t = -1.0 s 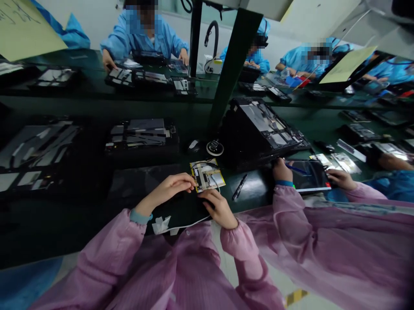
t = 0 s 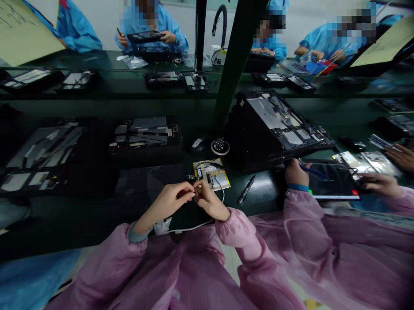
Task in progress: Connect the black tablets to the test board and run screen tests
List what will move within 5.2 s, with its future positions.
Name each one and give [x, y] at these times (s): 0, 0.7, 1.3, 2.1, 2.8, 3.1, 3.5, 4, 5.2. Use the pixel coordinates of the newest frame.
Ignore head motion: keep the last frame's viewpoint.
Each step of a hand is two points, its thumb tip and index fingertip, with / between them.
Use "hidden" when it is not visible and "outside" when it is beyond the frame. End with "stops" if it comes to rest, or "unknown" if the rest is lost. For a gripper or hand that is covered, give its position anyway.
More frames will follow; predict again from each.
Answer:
left hand: [194, 194]/[194, 196] [189, 192]/[189, 194] [188, 191]/[190, 194] [187, 191]/[189, 195] [188, 193]/[191, 195] [187, 193]/[190, 196] [187, 193]/[189, 197] [186, 195]/[188, 198] [114, 194]/[115, 186]
right hand: [195, 199]/[192, 189] [194, 193]/[191, 197] [193, 193]/[191, 196] [193, 193]/[192, 197] [194, 195]/[192, 196] [194, 194]/[192, 198] [193, 196]/[191, 197] [203, 189]/[200, 187] [216, 168]/[209, 166]

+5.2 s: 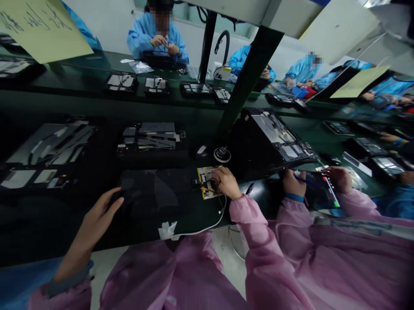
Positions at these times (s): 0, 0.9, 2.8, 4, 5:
black tablet: [157, 191] hidden [156, 185] [155, 186] [157, 182]
clear protective screen film: [157, 191] hidden [156, 185] [157, 182] [213, 170]
right hand: [220, 175]/[213, 173] [220, 175]/[212, 169] [232, 224]/[228, 232] [122, 162]/[121, 165] [224, 170]/[232, 163]

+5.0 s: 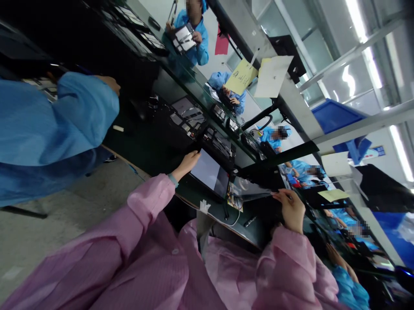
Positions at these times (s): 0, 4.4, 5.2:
right hand: [280, 191]/[278, 191] [216, 201]/[217, 191] [213, 198]/[214, 189]

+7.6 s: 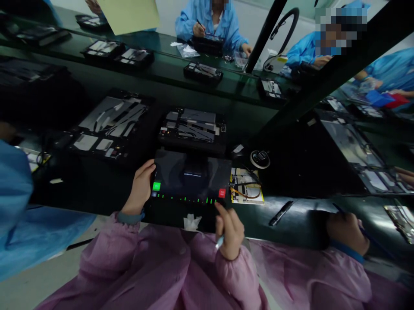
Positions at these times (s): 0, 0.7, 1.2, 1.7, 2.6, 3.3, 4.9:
slim stylus pen: [221, 241] [240, 188] [240, 189] [241, 185] hidden [244, 187] [236, 186]
right hand: [220, 216]/[216, 202] [233, 182]/[230, 189] [231, 181]/[232, 191] [231, 177]/[233, 188] unknown

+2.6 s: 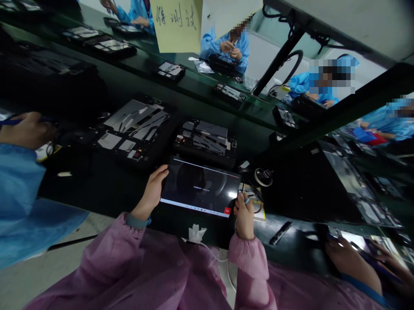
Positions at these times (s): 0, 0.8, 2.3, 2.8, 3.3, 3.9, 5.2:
black tablet: [200, 187] [198, 187] [203, 191] [201, 188] [200, 187] [200, 187] [189, 189]
slim stylus pen: hidden [250, 204] [241, 201] [241, 200] [240, 199] [240, 198] [265, 219]

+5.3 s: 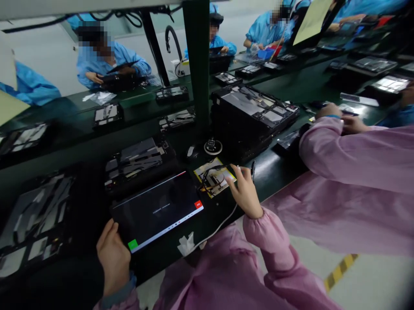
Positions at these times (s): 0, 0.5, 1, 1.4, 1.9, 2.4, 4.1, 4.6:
white charging cable: [223, 223] [223, 220] [221, 218] [219, 221] [218, 222] [219, 222] [212, 221] [234, 222]
right hand: [227, 177]/[229, 165] [202, 187]/[200, 189] [201, 186]/[198, 188] [201, 187]/[198, 188] [200, 186]/[197, 187] [200, 187]/[196, 188] [201, 185]/[198, 189] [227, 180]/[223, 182]

